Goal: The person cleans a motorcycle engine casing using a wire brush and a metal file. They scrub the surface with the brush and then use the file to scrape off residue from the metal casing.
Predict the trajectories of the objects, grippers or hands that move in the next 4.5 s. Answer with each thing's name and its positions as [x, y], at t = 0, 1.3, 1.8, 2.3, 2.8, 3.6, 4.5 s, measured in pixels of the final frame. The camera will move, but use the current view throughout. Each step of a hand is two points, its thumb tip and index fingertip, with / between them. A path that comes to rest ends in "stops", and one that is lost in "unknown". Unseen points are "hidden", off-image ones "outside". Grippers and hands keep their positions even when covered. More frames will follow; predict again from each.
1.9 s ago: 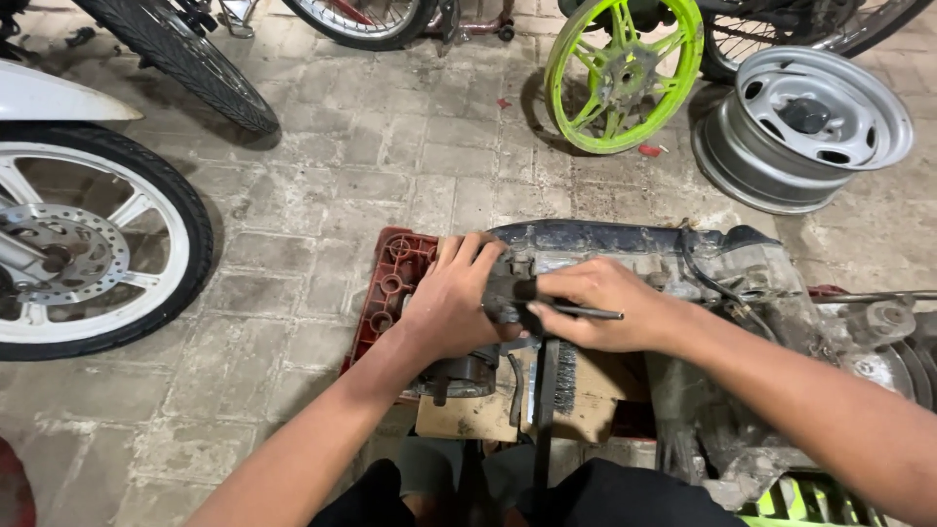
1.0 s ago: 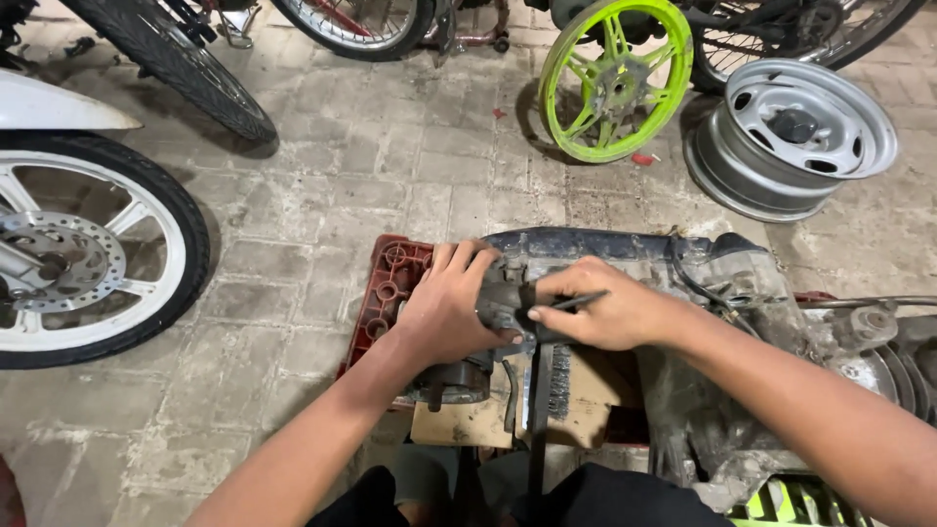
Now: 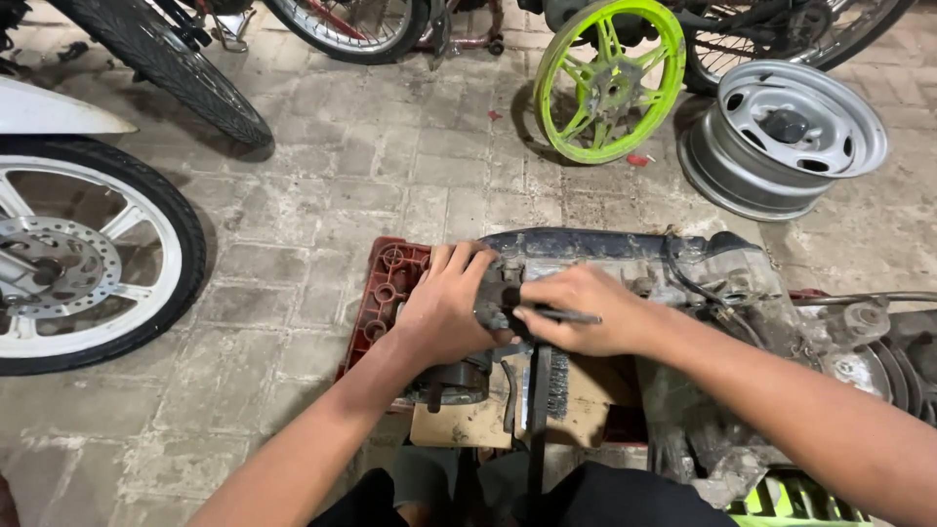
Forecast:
right hand: [527, 313]/[518, 315] [532, 308]/[544, 319] [529, 319]/[546, 334] [536, 319]/[549, 330] [532, 302]/[530, 313] [532, 313]/[528, 324] [537, 316]/[518, 323]

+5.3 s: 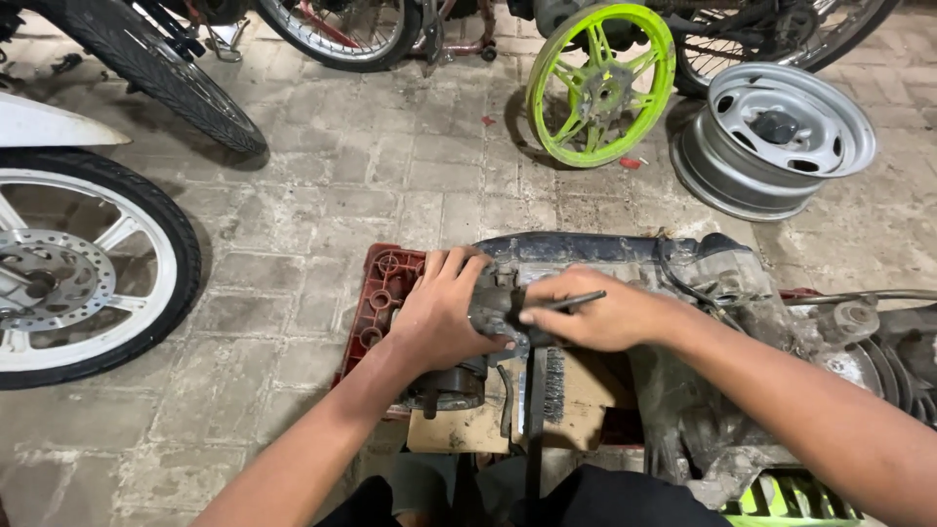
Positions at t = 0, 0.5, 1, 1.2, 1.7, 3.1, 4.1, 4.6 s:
small black paintbrush: [546, 305] [541, 304] [540, 311] [541, 303] [533, 312] [547, 305] [543, 332] [548, 334]
right hand: [533, 315]/[514, 320] [524, 309]/[511, 321] [527, 316]/[517, 332] [527, 306]/[506, 317] [524, 313]/[501, 320] [535, 315]/[525, 326] [546, 337]/[529, 336] [539, 336]/[525, 329]

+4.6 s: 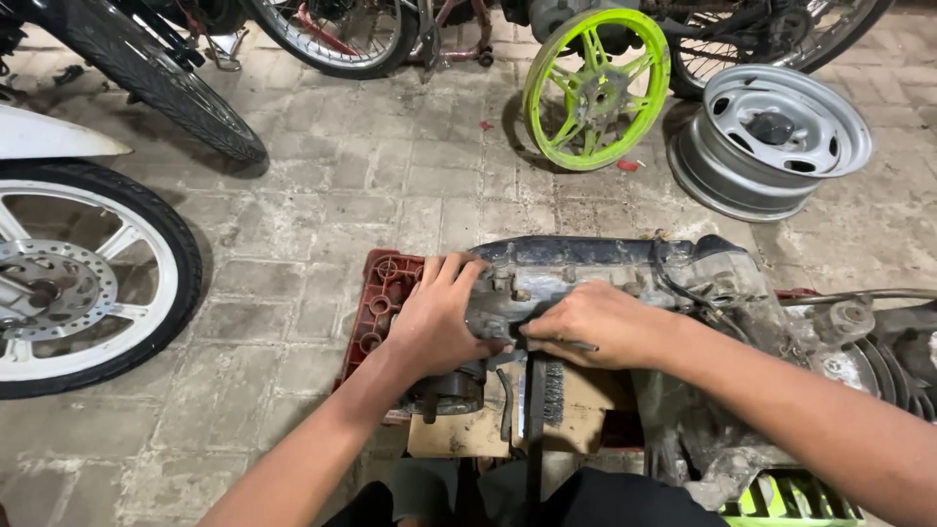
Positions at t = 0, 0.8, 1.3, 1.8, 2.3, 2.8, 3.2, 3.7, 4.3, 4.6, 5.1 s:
small black paintbrush: [548, 338] [548, 336] [547, 335] [541, 331] [534, 330] [539, 324] [537, 322] [539, 320] [533, 324] [528, 320] [526, 319]
right hand: [538, 340]/[525, 334] [538, 339]/[532, 338] [537, 339]/[534, 347] [530, 336]/[532, 345] [528, 334]/[525, 336] [537, 330]/[522, 330] [536, 326]/[518, 320] [530, 317]/[531, 335] [525, 329]/[524, 337] [513, 323]/[515, 335] [507, 319]/[511, 338]

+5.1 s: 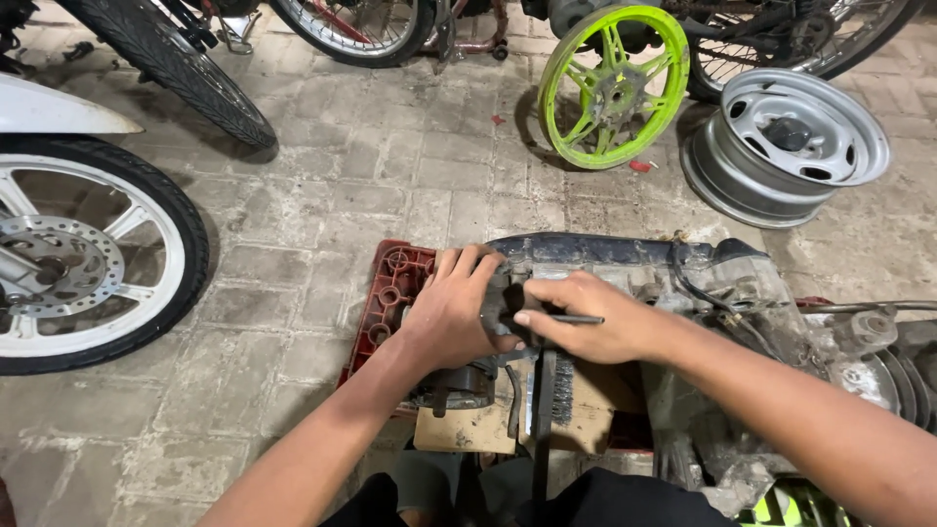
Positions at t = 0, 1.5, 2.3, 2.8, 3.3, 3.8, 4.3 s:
small black paintbrush: [545, 315] [560, 310] [596, 284] [595, 292] [601, 277] [585, 276] [581, 270]
right hand: [526, 314]/[528, 334] [536, 305]/[546, 320] [572, 279]/[565, 289] [589, 300]/[579, 319] [591, 279]/[551, 293] [574, 275]/[559, 296] [571, 274]/[567, 298]

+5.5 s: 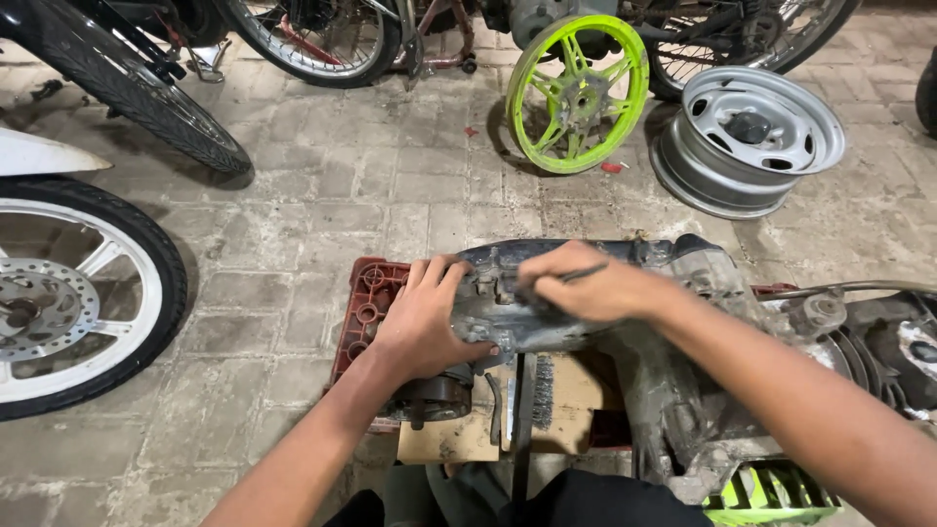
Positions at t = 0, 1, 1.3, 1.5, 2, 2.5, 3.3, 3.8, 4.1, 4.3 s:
small black paintbrush: [555, 280] [572, 275] [567, 285] [566, 288] [578, 271] [582, 267] [563, 285] [563, 280] [579, 265] [564, 277]
right hand: [541, 283]/[528, 312] [563, 286]/[567, 311] [554, 298]/[566, 316] [561, 308]/[570, 329] [566, 287]/[571, 306] [573, 281]/[586, 296] [554, 301]/[569, 314] [551, 293]/[568, 309] [569, 282]/[581, 300] [549, 294]/[565, 309]

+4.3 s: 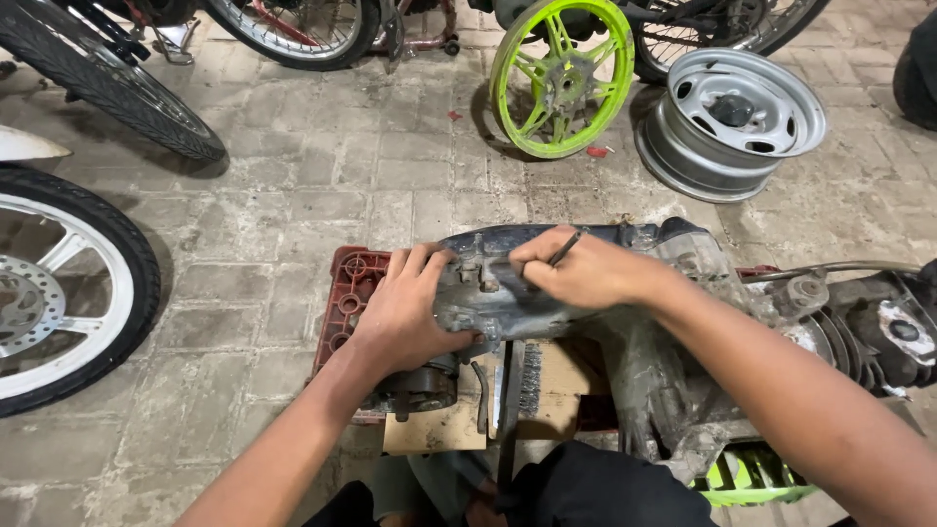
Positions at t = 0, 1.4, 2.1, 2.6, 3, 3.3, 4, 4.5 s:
small black paintbrush: [548, 262] [581, 233] [578, 249] [613, 274] [572, 498] [558, 427] [561, 398] [561, 398]
long-handled wire brush: [512, 403] [512, 403] [512, 403] [512, 403] [512, 403] [512, 403] [529, 400] [594, 372]
left hand: [472, 337]/[452, 260] [477, 333]/[455, 257] [517, 308]/[502, 238] [446, 294]/[416, 245] [467, 335]/[437, 265] [475, 366]/[455, 288] [471, 372]/[459, 290] [492, 335]/[466, 266]
right hand: [533, 279]/[549, 295] [569, 245]/[558, 258] [555, 258]/[540, 253] [561, 256]/[562, 245] [559, 426]/[555, 421] [541, 413]/[561, 373] [519, 438]/[543, 381] [594, 423]/[610, 348]

